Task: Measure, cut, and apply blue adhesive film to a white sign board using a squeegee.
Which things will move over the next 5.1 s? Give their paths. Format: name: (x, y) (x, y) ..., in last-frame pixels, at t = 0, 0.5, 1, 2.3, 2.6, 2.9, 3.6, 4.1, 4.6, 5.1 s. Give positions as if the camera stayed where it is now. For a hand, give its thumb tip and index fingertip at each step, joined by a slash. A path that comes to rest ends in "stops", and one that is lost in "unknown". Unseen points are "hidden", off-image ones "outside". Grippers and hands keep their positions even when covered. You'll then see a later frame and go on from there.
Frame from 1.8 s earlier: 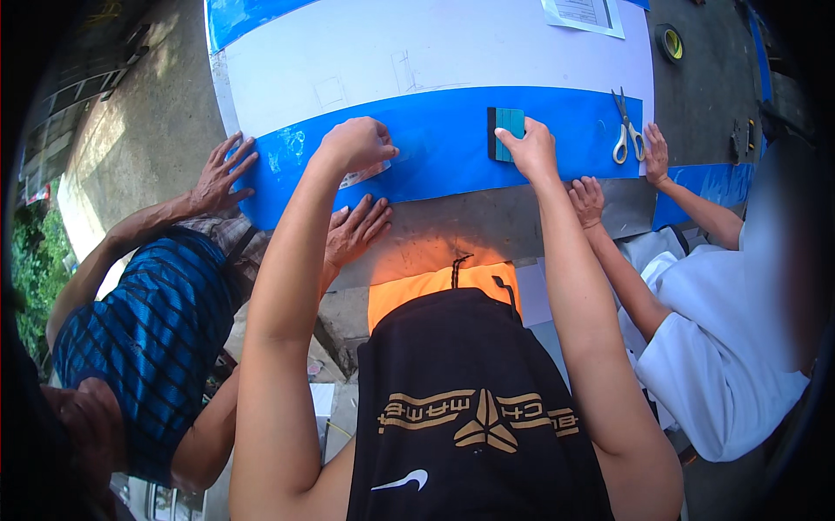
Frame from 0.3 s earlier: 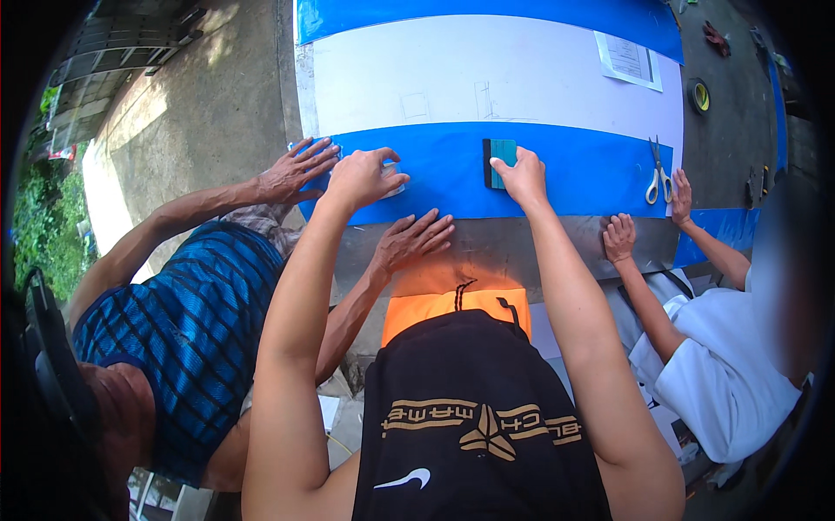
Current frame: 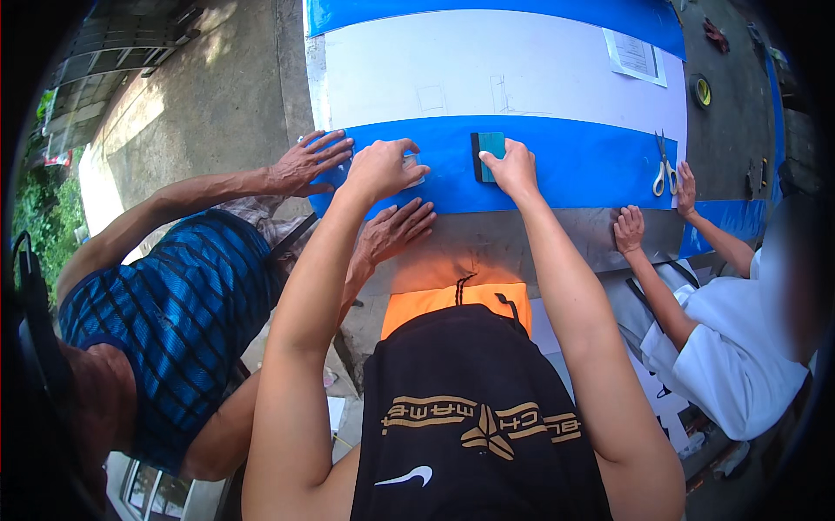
teal squeegee with black felt edge: (488, 156) (479, 163) (470, 166) (404, 172) (386, 175) (385, 174) (345, 183) (518, 178) (534, 178) (534, 178)
roll of clear tape: (406, 173) (391, 176) (375, 183) (338, 182) (339, 185) (323, 189) (319, 191) (315, 191) stops
left hand: (425, 171)/(412, 154) (409, 176)/(398, 156) (390, 178)/(381, 162) (348, 182)/(340, 164) (346, 185)/(342, 165) (335, 190)/(327, 177) (332, 190)/(328, 179) (326, 186)/(327, 178) stops
right hand: (482, 153)/(488, 150) (472, 156)/(481, 152) (466, 158)/(474, 156) (409, 165)/(422, 164) (391, 167)/(407, 170) (391, 168)/(404, 166) (353, 180)/(366, 180) (519, 175)/(534, 173) (660, 185)/(669, 171) (647, 177)/(664, 172)

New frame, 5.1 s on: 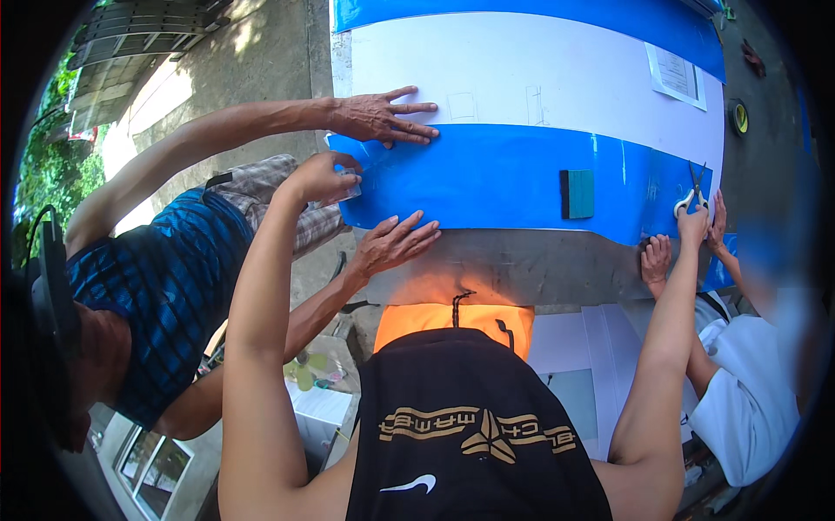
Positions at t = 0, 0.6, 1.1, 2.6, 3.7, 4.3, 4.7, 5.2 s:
white-handled scissors: (695, 193) (694, 187) (692, 193) (390, 219) (388, 215) (382, 225) (425, 249) (417, 268)
left hand: (355, 181)/(355, 172) (344, 182)/(346, 176) (345, 186)/(349, 180) (367, 174)/(374, 169) (367, 173)/(372, 171) stops
right hand: (682, 208)/(698, 204) (673, 203)/(698, 192) (675, 211)/(703, 202) (392, 231)/(386, 243) (387, 226)/(386, 242) (382, 243)/(387, 249) (445, 269)/(451, 250) (382, 211)/(395, 157)

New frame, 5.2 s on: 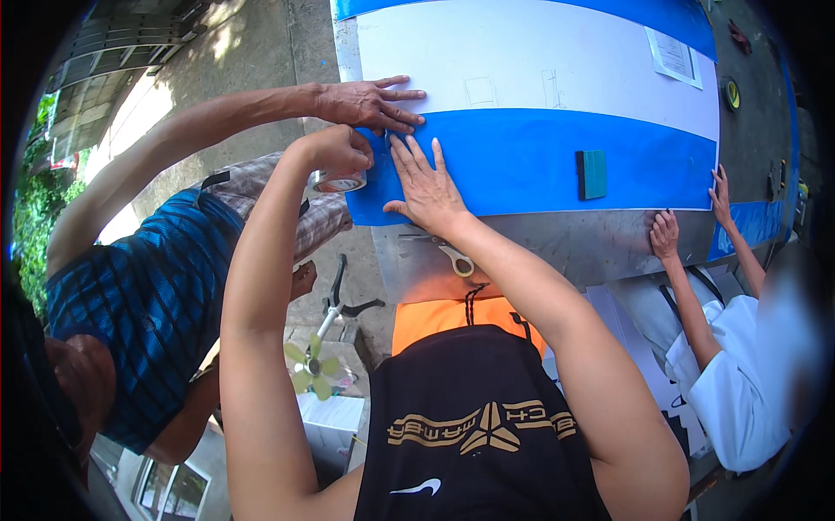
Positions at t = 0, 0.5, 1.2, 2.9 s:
roll of clear tape: (339, 180) (303, 211) (470, 220) hidden
left hand: (361, 169)/(364, 168) (316, 193)/(319, 190) (480, 223)/(485, 205) (430, 261)/(405, 235)
right hand: (384, 207)/(393, 148) (381, 216)/(377, 159) (488, 283)/(489, 274) (630, 383)/(630, 376)

